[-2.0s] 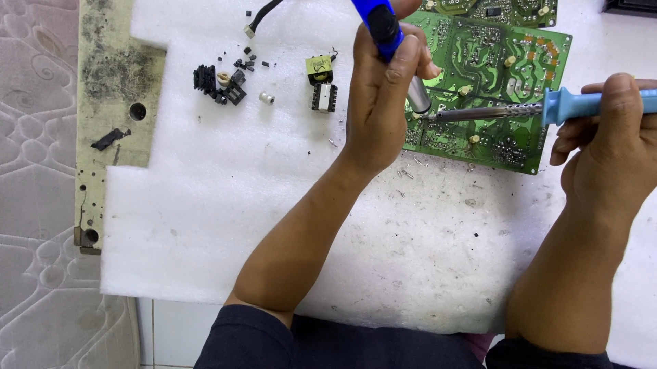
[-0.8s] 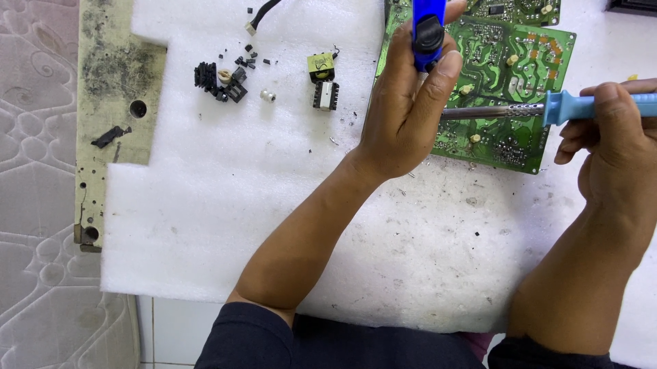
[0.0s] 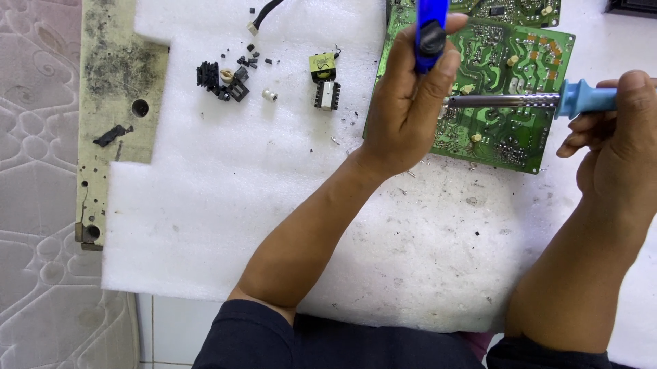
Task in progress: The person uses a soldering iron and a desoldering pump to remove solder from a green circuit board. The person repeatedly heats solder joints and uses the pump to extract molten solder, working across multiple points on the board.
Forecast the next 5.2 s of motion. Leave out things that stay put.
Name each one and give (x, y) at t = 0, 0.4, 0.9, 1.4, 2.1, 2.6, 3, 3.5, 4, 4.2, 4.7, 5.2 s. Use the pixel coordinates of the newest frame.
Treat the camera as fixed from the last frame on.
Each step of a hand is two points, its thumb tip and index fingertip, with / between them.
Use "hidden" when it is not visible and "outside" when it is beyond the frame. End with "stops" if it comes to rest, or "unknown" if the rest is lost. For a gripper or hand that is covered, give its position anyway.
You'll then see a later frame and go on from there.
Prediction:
blue and silver desoldering pump: (428, 62) (319, 68) (363, 33) (382, 36) (419, 48) (456, 71) (332, 69) (352, 28) (356, 33) (353, 27) (354, 26) (443, 61)
light blue soldering iron: (575, 98) (565, 105) (563, 104) (562, 105) (560, 109) (628, 93) (590, 88) (617, 54) (592, 59) (586, 58) (592, 54) outside
left hand: (451, 64)/(458, 24) (281, 16)/(337, 83) (369, 30)/(381, 9) (395, 40)/(406, 14) (438, 54)/(452, 7) (472, 86)/(481, 45) (293, 26)/(352, 89) (357, 29)/outside (367, 32)/outside (352, 19)/outside (340, 16)/outside (432, 79)/(450, 20)
right hand: (637, 77)/(603, 88) (621, 82)/(593, 90) (621, 78)/(592, 90) (618, 81)/(590, 91) (609, 88)/(590, 94) outside/(641, 109) outside/(616, 81) outside/(634, 77) (656, 53)/(602, 70) outside/(598, 84) (653, 50)/(610, 73) outside

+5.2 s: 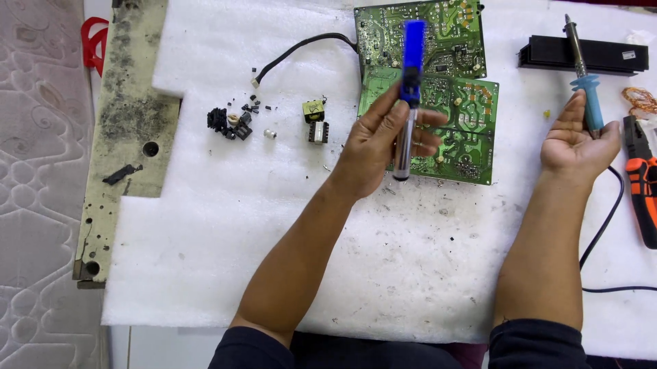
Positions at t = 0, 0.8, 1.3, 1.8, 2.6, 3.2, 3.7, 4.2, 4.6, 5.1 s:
blue and silver desoldering pump: (409, 100) (448, 134) (446, 126) (450, 124) (452, 141) (405, 105) (349, 92) (368, 85) (351, 92) (360, 93)
light blue soldering iron: (585, 84) (586, 87) (586, 87) (586, 87) (586, 87) (586, 87) (583, 91) (596, 80) (526, 120) (502, 124)
left hand: (403, 112)/(410, 73) (454, 147)/(457, 125) (450, 137)/(457, 110) (441, 128)/(437, 87) (453, 151)/(436, 89) (400, 106)/(415, 85) (352, 91)/(370, 81) (376, 93)/(379, 64) (355, 92)/(372, 76) (359, 95)/(375, 75)
right hand: (616, 122)/(583, 98) (462, 120)/(467, 110) (468, 130)/(467, 108) (453, 134)/(452, 128) (485, 127)/(457, 101) (577, 100)/(543, 88) (618, 105)/(585, 92) (617, 93)/(600, 95) (574, 102)/(550, 117) (543, 103)/(521, 118)

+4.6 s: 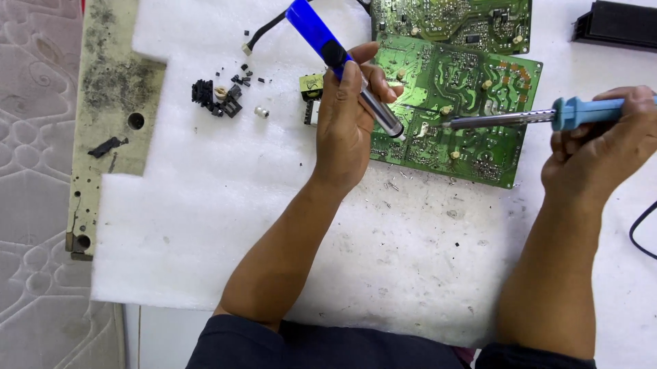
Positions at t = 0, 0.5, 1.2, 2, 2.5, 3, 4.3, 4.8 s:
blue and silver desoldering pump: (346, 72) (357, 73) (383, 74) (392, 75) (424, 88) (324, 105) (376, 77) (379, 76)
light blue soldering iron: (568, 114) (535, 117) (529, 121) (529, 123) (564, 116) (535, 119) (525, 140) (522, 135)
left hand: (350, 73)/(375, 50) (355, 76)/(378, 49) (391, 79)/(399, 38) (406, 79)/(411, 36) (438, 105)/(438, 72) (295, 64)/(343, 117) (395, 78)/(385, 39) (391, 79)/(389, 36)
right hand: (636, 96)/(599, 112) (594, 94)/(561, 110) (576, 100)/(559, 115) (575, 104)/(562, 115) (626, 104)/(594, 111) (592, 98)/(570, 111) (576, 122)/(581, 133) (581, 107)/(574, 134)

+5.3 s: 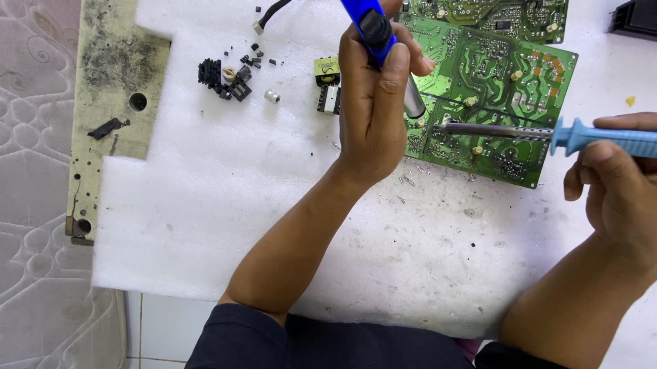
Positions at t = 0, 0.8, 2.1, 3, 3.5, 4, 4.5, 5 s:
blue and silver desoldering pump: (384, 51) (402, 58) (417, 66) (443, 82) (350, 97) (329, 67) (339, 46) (346, 44)
light blue soldering iron: (568, 136) (563, 128) (559, 136) (586, 128) (567, 128) (570, 126) stops
left hand: (397, 56)/(396, 7) (417, 63)/(416, 16) (437, 72)/(433, 16) (460, 92)/(463, 42) (270, 71)/(372, 116) (319, 36)/(331, 35) (362, 29)/(351, 9) (362, 24)/(357, 7)
right hand: (595, 141)/(595, 128) (601, 116)/(604, 120) (593, 129)/(600, 131) (629, 118)/(612, 135) (603, 115)/(602, 118) (606, 113)/(605, 117) stops

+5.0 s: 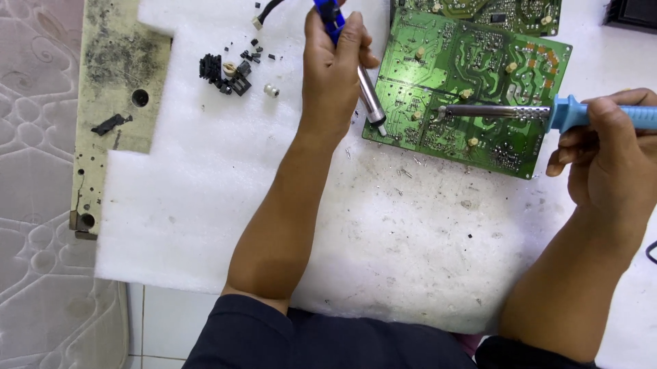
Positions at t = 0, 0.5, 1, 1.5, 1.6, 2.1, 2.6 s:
blue and silver desoldering pump: (341, 39) (313, 42) (309, 48) (323, 34) (334, 36) (349, 47) (357, 55)
left hand: (356, 19)/(351, 3) (296, 10)/(318, 1) (293, 18)/(306, 17) (322, 22)/outside (342, 24)/outside (362, 37)/(355, 8) (372, 48)/(366, 17)
right hand: (597, 101)/(599, 107) (616, 94)/(593, 104) (618, 90)/(595, 97) (606, 87)/(593, 99) (603, 88)/(588, 100) (618, 90)/(592, 102) (611, 94)/(584, 107)

